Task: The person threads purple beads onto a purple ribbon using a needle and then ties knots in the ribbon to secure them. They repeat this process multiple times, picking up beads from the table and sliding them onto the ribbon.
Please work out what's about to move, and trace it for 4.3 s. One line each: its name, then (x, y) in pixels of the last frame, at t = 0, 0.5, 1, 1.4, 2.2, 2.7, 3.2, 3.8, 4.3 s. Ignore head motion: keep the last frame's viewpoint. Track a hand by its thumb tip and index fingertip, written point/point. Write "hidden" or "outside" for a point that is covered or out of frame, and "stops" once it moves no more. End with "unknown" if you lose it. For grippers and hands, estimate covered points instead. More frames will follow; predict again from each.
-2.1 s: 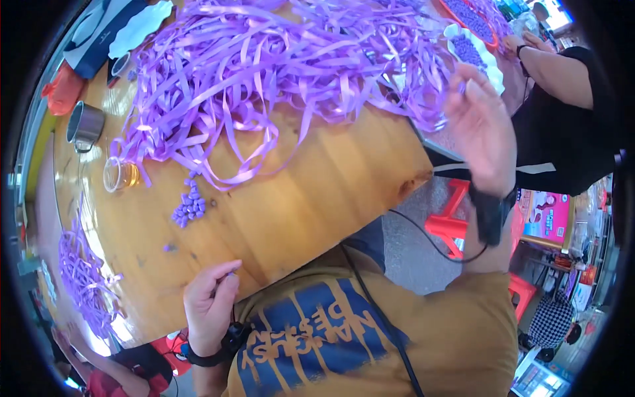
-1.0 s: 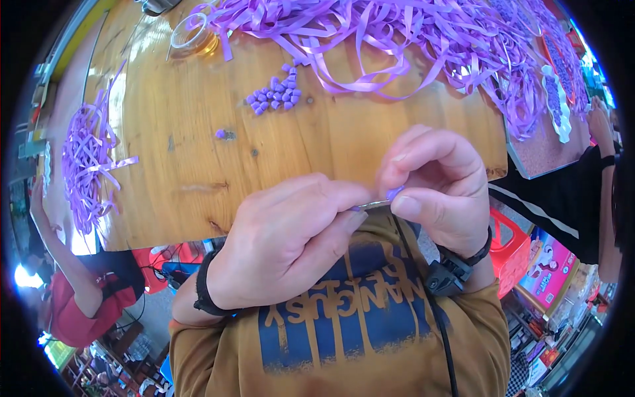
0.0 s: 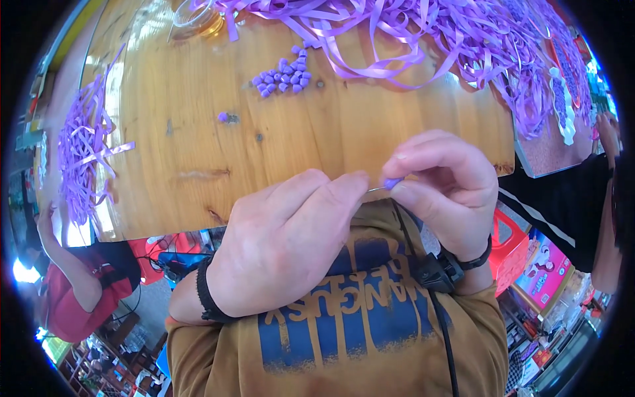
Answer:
thin metal needle: hidden hidden hidden hidden (274, 216) (269, 215) (277, 213) (342, 167) hidden
small purple bead: (392, 184) (363, 205) (333, 189) (309, 199) (269, 216) (264, 215) (282, 203) (317, 180) (323, 174)
single purple ribbon: hidden hidden hidden hidden (292, 9) (319, 15) (331, 30) (361, 77) (364, 83)
right hand: (395, 194)/(401, 163) (376, 207)/(370, 194) (377, 184)/(373, 157) (409, 105)/(412, 72) (315, 30)/(306, 28) (335, 7)/(340, 4) unknown

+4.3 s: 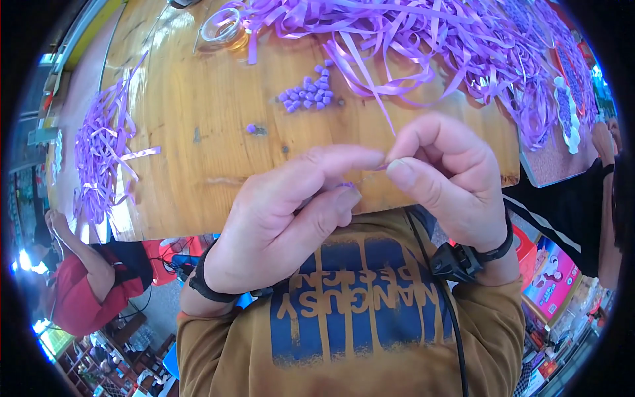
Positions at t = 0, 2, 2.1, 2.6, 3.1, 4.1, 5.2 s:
thin metal needle: hidden hidden hidden (344, 214) (340, 204) (318, 228) hidden
small purple bead: (346, 185) (352, 199) (354, 202) hidden hidden hidden (356, 207)
single purple ribbon: (382, 107) (384, 130) (384, 131) (384, 137) (383, 137) (384, 134) (357, 133)
left hand: (345, 198)/(367, 158) (333, 211)/(326, 208) (335, 213)/(328, 213) (325, 223)/(336, 210) (316, 214)/(315, 201) (298, 236)/(284, 236) (318, 240)/(326, 172)
right hand: (395, 173)/(394, 159) (375, 213)/(360, 185) (368, 223)/(355, 188) (360, 225)/(362, 207) (363, 216)/(361, 199) (359, 238)/(358, 229) (336, 267)/(340, 93)

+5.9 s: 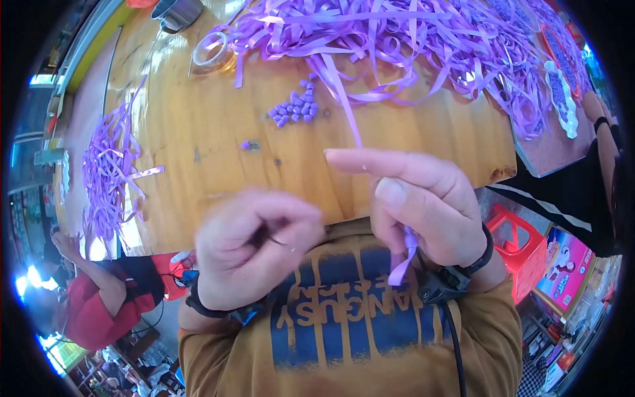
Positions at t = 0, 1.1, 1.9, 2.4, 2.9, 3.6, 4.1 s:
thin metal needle: (280, 242) (297, 230) hidden hidden hidden hidden hidden
small purple bead: (411, 240) (416, 240) (89, 183) hidden hidden hidden hidden
single purple ribbon: (354, 129) (345, 117) (172, 94) (81, 147) (142, 144) (68, 228) hidden
left hand: (321, 248)/(325, 219) (345, 231)/(332, 209) (79, 202)/(88, 190) (56, 204)/(62, 201) (40, 251)/(37, 237) (84, 189)/(89, 182) (121, 196)/(116, 179)
right hand: (389, 186)/(334, 161) (390, 188)/(342, 136) outside outside outside (427, 12)/outside (449, 134)/(440, 75)

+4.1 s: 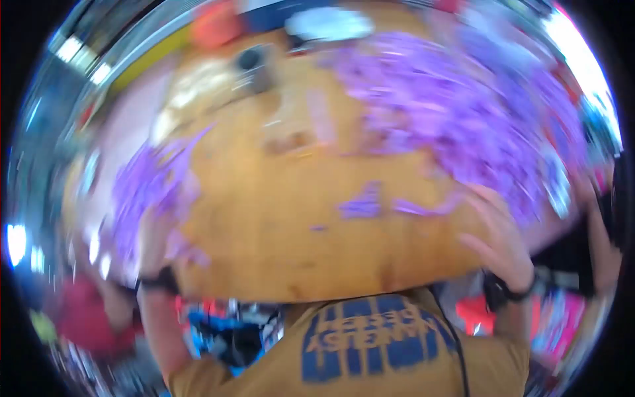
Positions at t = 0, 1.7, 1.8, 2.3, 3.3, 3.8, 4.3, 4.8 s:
thin metal needle: hidden (320, 231) (306, 253) hidden hidden hidden hidden hidden
large heap of purple ribbons: (412, 94) (408, 87) (404, 83) (379, 89) (439, 42) (501, 54) (540, 82) (523, 73)
left hand: (172, 224)/(171, 206) (307, 241)/(308, 232) (305, 261)/(304, 250) (274, 296)/(279, 289) (257, 283)/(267, 267) (503, 71)/(467, 23) outside unknown
right hand: (468, 238)/(471, 196) (453, 153)/(462, 101) (464, 140)/(453, 77) (417, 102)/(358, 74) (586, 78)/(579, 72) unknown

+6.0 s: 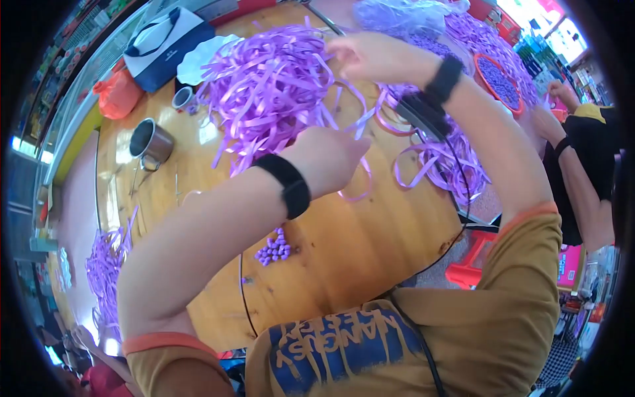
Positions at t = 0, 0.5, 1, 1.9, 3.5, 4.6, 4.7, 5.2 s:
thin metal needle: hidden hidden (412, 152) (357, 219) hidden hidden hidden hidden
large heap of purple ribbons: (270, 89) (261, 79) (262, 98) stops
smaller bundle of purple ribbons: (442, 154) (441, 110) (454, 121) (422, 118) (93, 296) hidden hidden hidden
few loose purple ribbons: hidden hidden hidden hidden hidden (404, 90) (404, 90) (389, 82)
left hand: (344, 161)/(357, 143) (275, 125)/(268, 125) (412, 165)/(416, 141) (356, 235)/(357, 223) (251, 359)/(257, 347) (246, 337)/(254, 331) (244, 337)/(253, 331) (240, 331)/(247, 327)
right hand: (349, 76)/(332, 54) (419, 170)/(416, 154) (451, 181)/(449, 171) (425, 124)/(443, 100) (83, 254)/(79, 236) (460, 164)/(465, 152) (463, 147)/(466, 137) (383, 102)/(396, 97)

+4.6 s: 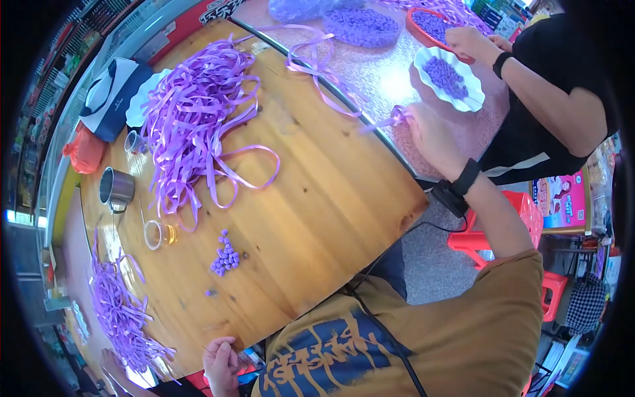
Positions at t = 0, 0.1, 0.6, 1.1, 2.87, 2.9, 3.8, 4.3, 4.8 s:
thin metal needle: hidden hidden hidden hidden (145, 364) (145, 364) (196, 320) hidden hidden
few loose purple ribbons: (319, 67) (319, 67) (309, 64) (334, 185) (182, 335) (184, 333) (202, 337) (183, 322) (129, 325)
left hand: (228, 347)/(235, 341) (226, 347)/(234, 340) (225, 342)/(231, 337) (227, 347)/(234, 340) (147, 357)/(151, 350) (147, 357)/(152, 349) (206, 328)/(222, 303) (196, 308)/(218, 316) (93, 328)/(97, 328)
right hand: (407, 124)/(409, 109) (402, 104)/(403, 93) (308, 87)/(324, 77) (343, 155)/(345, 156) (449, 66)/(450, 76) (455, 62)/(459, 71) (170, 302)/(174, 325) (146, 273)/(152, 291) (139, 283)/(128, 268)

